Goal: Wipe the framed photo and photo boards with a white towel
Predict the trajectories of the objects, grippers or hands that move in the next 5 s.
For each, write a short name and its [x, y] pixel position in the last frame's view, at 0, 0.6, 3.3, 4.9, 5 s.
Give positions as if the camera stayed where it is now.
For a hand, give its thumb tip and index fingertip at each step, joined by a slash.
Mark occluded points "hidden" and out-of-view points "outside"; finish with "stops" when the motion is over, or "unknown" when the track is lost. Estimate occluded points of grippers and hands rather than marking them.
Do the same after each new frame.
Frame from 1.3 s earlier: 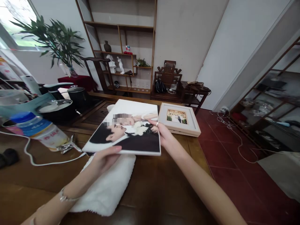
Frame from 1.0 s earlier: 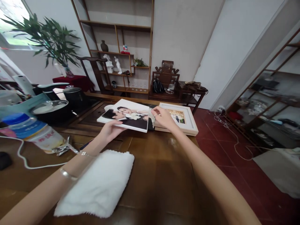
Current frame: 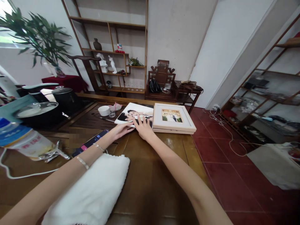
dark wedding photo board: hidden hidden [139, 186] [177, 161] [177, 161]
right hand: [140, 127]/[133, 118] [143, 126]/[133, 116] [192, 127]/[191, 129] [201, 152]/[200, 151] [201, 153]/[201, 152]

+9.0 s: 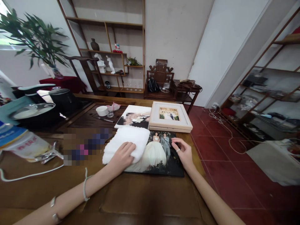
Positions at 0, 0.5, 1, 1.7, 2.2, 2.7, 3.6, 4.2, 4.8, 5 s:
white towel: [126, 145] [126, 144] [126, 145] [122, 133] [125, 141] [125, 140] [127, 150] [129, 141] [125, 176] [128, 155]
left hand: [130, 151]/[135, 156] [129, 154]/[132, 162] [127, 157]/[132, 163] [126, 143]/[129, 145] [130, 150]/[135, 151] [131, 149]/[136, 149] [137, 160]/[141, 160] [132, 151]/[139, 152] [124, 195]/[130, 204] [122, 171]/[136, 173]
right hand: [173, 143]/[172, 143] [174, 143]/[172, 142] [168, 149]/[166, 143] [165, 151]/[164, 140] [172, 145]/[170, 143] [167, 150]/[166, 142] unknown

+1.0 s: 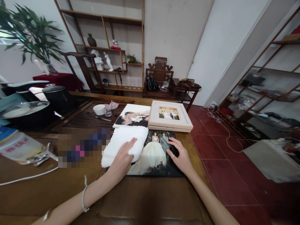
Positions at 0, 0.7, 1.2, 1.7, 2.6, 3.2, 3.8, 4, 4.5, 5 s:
white towel: [125, 145] [120, 133] [123, 142] [124, 141] [126, 150] [128, 141] [124, 177] [127, 156] [118, 152] [128, 156]
left hand: [126, 158]/[131, 164] [125, 143]/[128, 146] [129, 150]/[135, 152] [130, 149]/[135, 150] [136, 161]/[140, 161] [131, 152]/[138, 153] [122, 197]/[129, 207] [121, 172]/[136, 174] [115, 167]/[130, 165] [124, 176]/[139, 171]

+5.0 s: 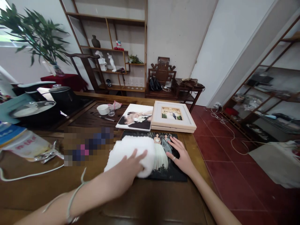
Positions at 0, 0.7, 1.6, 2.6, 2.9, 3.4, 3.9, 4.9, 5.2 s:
dark wedding photo board: [157, 156] hidden [147, 155] [147, 155] [134, 155] [148, 140] [147, 155] [147, 141] [149, 156]
white towel: [130, 157] [139, 167] [148, 159] [152, 153] [155, 150] [146, 171] [149, 164] [148, 172] [136, 139]
left hand: [127, 176]/[141, 172] [144, 187]/[152, 184] [159, 175]/[162, 173] [160, 171]/[165, 168] [164, 167]/[168, 167] [152, 200]/[158, 191] [161, 188]/[163, 183] [156, 202]/[162, 195] [145, 148]/[148, 148]

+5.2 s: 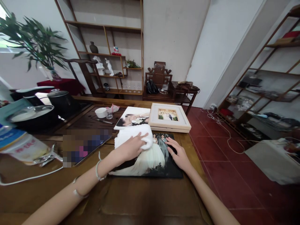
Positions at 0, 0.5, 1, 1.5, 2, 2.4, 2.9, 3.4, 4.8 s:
dark wedding photo board: [146, 156] [147, 141] [151, 155] [150, 157] [146, 155] [147, 155] [154, 152] [147, 156] [147, 140]
white towel: [134, 139] [141, 171] [131, 148] [131, 148] [129, 145] [128, 143] [124, 170] [129, 141] [138, 169]
left hand: [142, 147]/[146, 148] [146, 198]/[151, 196] [131, 161]/[140, 163] [128, 159]/[133, 164] unknown

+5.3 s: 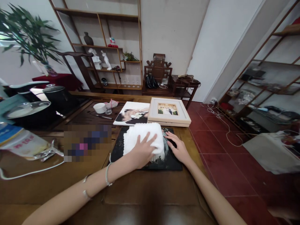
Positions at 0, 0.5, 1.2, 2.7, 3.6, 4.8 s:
dark wedding photo board: [146, 150] [145, 136] [148, 151] [145, 148] [145, 134] [145, 148]
white towel: [143, 142] [145, 162] [129, 140] [141, 149] [147, 166] [145, 139]
left hand: [151, 155]/[156, 151] [153, 187]/[158, 180] [135, 150]/[143, 148] [151, 181]/[154, 164] [155, 187]/[160, 183] [151, 151]/[158, 146]

